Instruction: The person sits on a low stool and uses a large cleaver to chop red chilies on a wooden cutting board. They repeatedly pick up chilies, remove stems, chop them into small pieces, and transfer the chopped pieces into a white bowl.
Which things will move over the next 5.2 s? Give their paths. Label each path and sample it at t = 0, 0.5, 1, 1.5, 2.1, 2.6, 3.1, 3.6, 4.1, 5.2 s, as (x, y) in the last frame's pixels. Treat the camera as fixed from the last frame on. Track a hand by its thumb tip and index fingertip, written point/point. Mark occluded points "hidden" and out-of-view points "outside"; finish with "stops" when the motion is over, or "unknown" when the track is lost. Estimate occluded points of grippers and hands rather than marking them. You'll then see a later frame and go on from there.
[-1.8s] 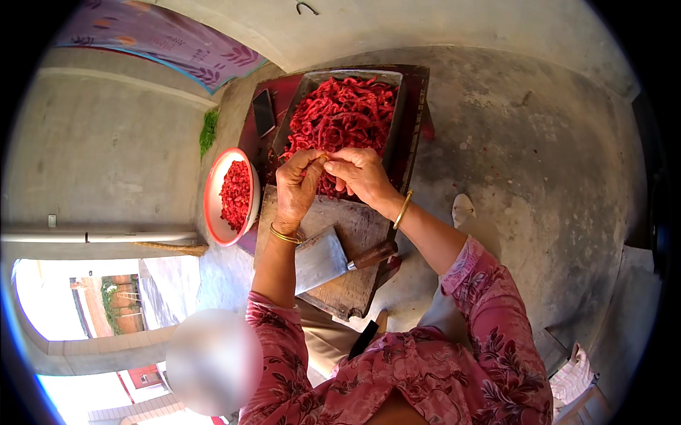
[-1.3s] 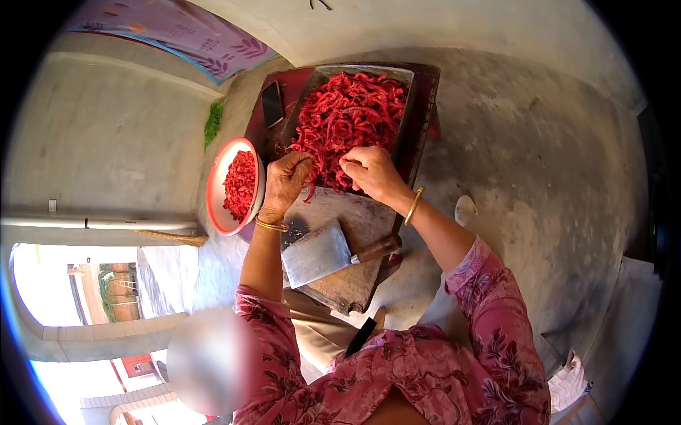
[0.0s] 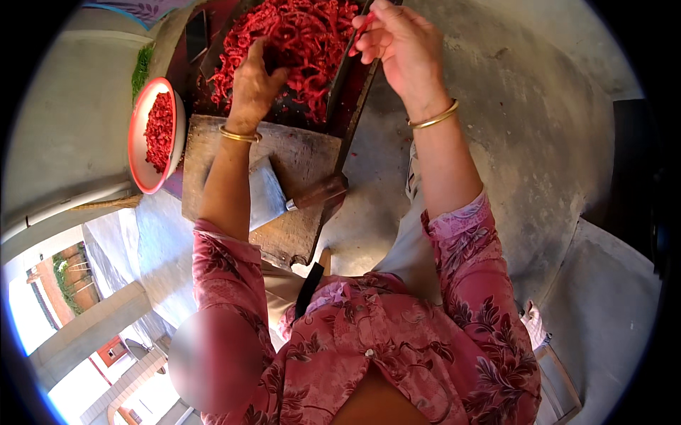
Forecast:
bunch of whole red chilies: (360, 32) (419, 46) (336, 110) (304, 136) hidden hidden hidden hidden hidden hidden
left hand: (288, 68)/(268, 37) (291, 70)/(269, 39) (329, 120)/(334, 107) (302, 136)/(308, 130) (277, 165)/(269, 165) (296, 155)/(284, 157) (292, 162)/(281, 164) (276, 166)/(268, 167) (262, 173)/(256, 173) (262, 184)/(255, 188)
right hand: (376, 7)/(365, 17) (445, 24)/(432, 28) (349, 115)/(340, 105) (466, 124)/(468, 129) (494, 118)/(496, 121) (493, 110)/(494, 113) (444, 97)/(447, 97) (445, 118)/(450, 118) (457, 124)/(458, 124) (421, 138)/(422, 140)

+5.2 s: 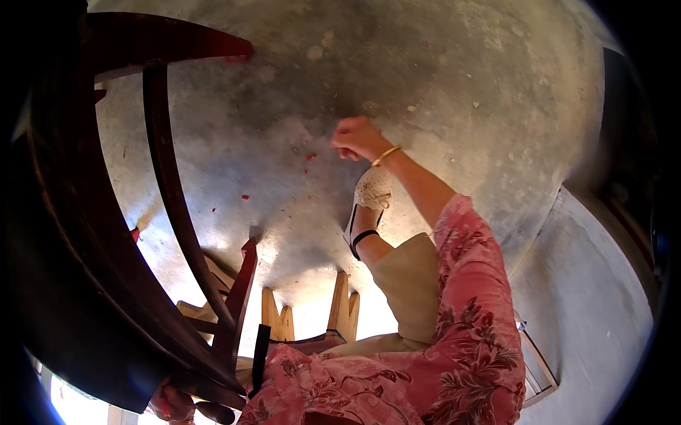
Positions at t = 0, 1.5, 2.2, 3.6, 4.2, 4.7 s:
bunch of whole red chilies: hidden (171, 415) hidden (160, 394) (163, 381) (165, 362)
left hand: (164, 390)/(160, 375) (171, 396)/(164, 381) (176, 410)/(168, 395) (150, 374)/(150, 361) (163, 364)/(162, 352) (159, 351)/(160, 341)
right hand: (335, 143)/(337, 143) (243, 207)/(247, 206) (215, 217)/(214, 216) (373, 148)/(373, 149) (385, 125)/(388, 128) (395, 143)/(395, 141)

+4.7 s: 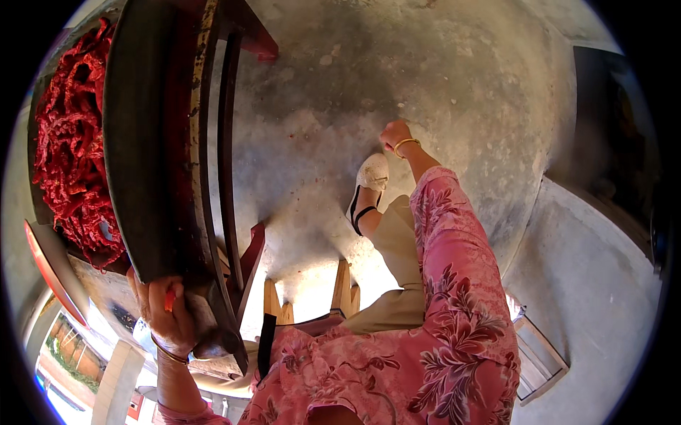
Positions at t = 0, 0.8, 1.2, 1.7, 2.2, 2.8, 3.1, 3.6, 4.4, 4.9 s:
cleaver with wooden handle: hidden hidden hidden (182, 322) (182, 322) (182, 322) (178, 314) (169, 327) (174, 351) (174, 351)
bunch of whole red chilies: (170, 299) (157, 299) (178, 263) (146, 291) (137, 315) (137, 334) (123, 314) (112, 304) (129, 281) (139, 287)
handful of small chili pieces: hidden (404, 164) (421, 121) (126, 178) (40, 249) hidden hidden hidden hidden hidden
left hand: (167, 284)/(170, 275) (160, 286)/(163, 276) (180, 262)/(177, 262) (151, 295)/(147, 289) (146, 326)/(146, 313) (146, 342)/(138, 331) (132, 322)/(117, 306) (122, 311)/(115, 308) (114, 289)/(102, 279) (112, 211)/(102, 197)
right hand: (385, 140)/(385, 140) (403, 157)/(400, 151) (474, 95)/(413, 88) outside/(65, 136) unknown

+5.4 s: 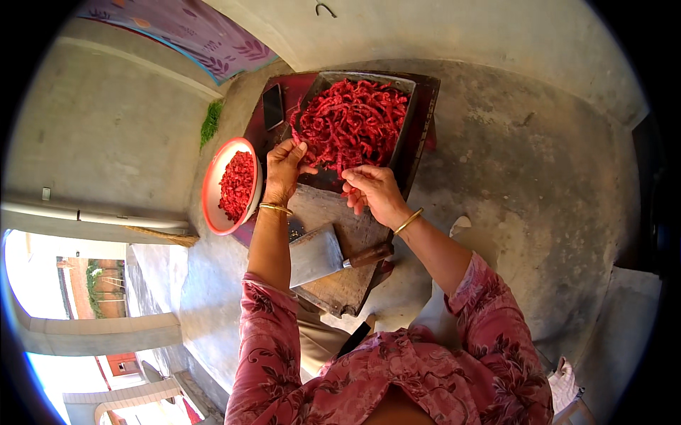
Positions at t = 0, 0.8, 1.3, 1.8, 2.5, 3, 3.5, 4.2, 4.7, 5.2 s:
bunch of whole red chilies: (347, 185) (353, 177) (348, 199) (342, 189) (351, 210) (349, 209) (354, 207) (353, 218) (369, 198) (382, 190)
left hand: (304, 144)/(310, 141) (315, 183)/(320, 173) (306, 185)/(307, 172) (307, 192)/(315, 183) (311, 185)/(314, 180) (330, 194)/(332, 188) (337, 195)/(338, 187) (326, 201)/(322, 199) (284, 161)/(280, 153) (311, 161)/(303, 152)
right hand: (348, 176)/(342, 178) (364, 157)/(355, 162) (346, 174)/(342, 179) (350, 168)/(343, 170) (336, 199)/(333, 190) (340, 189)/(333, 181) (340, 200)/(344, 199) (343, 218)/(354, 217) (362, 180)/(362, 185) (379, 169)/(375, 172)

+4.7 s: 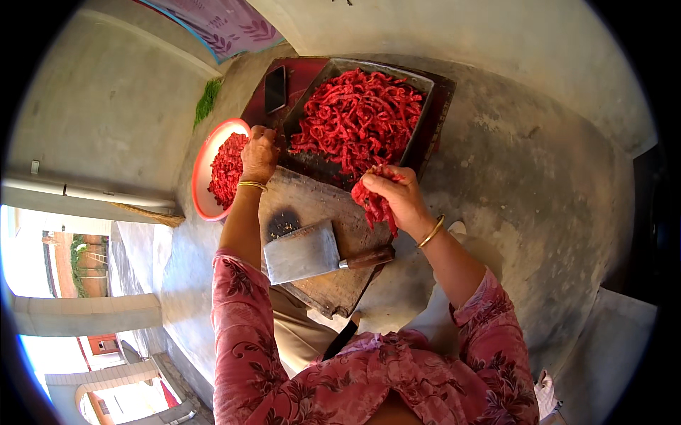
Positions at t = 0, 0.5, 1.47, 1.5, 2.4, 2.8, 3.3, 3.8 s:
bunch of whole red chilies: (372, 198) (387, 190) (368, 198) (368, 198) (338, 197) (341, 199) (349, 218) (353, 215)
left hand: (279, 148)/(276, 138) (308, 150)/(300, 140) (309, 121)/(314, 112) (311, 123)/(315, 114) (330, 192)/(329, 188) (334, 194)/(336, 191) (335, 192)/(337, 189) (323, 173)/(324, 172)
right hand: (367, 177)/(366, 183) (386, 167)/(382, 170) (360, 177)/(357, 178) (359, 177)/(356, 177) (342, 193)/(348, 189) (341, 197)/(349, 193) (333, 213)/(330, 206) (338, 212)/(339, 212)

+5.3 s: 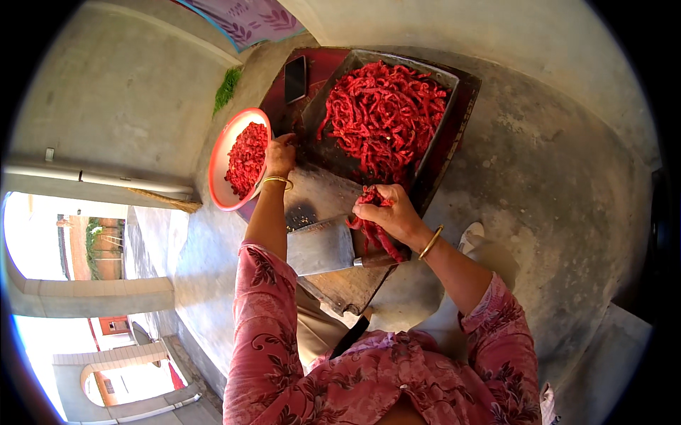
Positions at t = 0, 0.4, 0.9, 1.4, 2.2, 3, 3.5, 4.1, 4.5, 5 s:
bunch of whole red chilies: (371, 218) (376, 211) (382, 209) (384, 212) (377, 217) (371, 219) stops
left hand: (292, 144)/(292, 140) (357, 190)/(363, 178) (327, 155)/(335, 140) (319, 145)/(324, 139) (344, 130)/(350, 122) (368, 120)/(366, 113) (423, 113)/(407, 104) (368, 134)/(364, 123) (382, 137)/(380, 117) (384, 134)/(392, 123)
right hand: (357, 209)/(359, 211) (369, 188)/(364, 186) (371, 194)/(370, 197) (369, 200)/(369, 203) (362, 205)/(362, 207) (355, 210)/(355, 211) (353, 211)/(356, 211) (353, 211)/(354, 210) stops

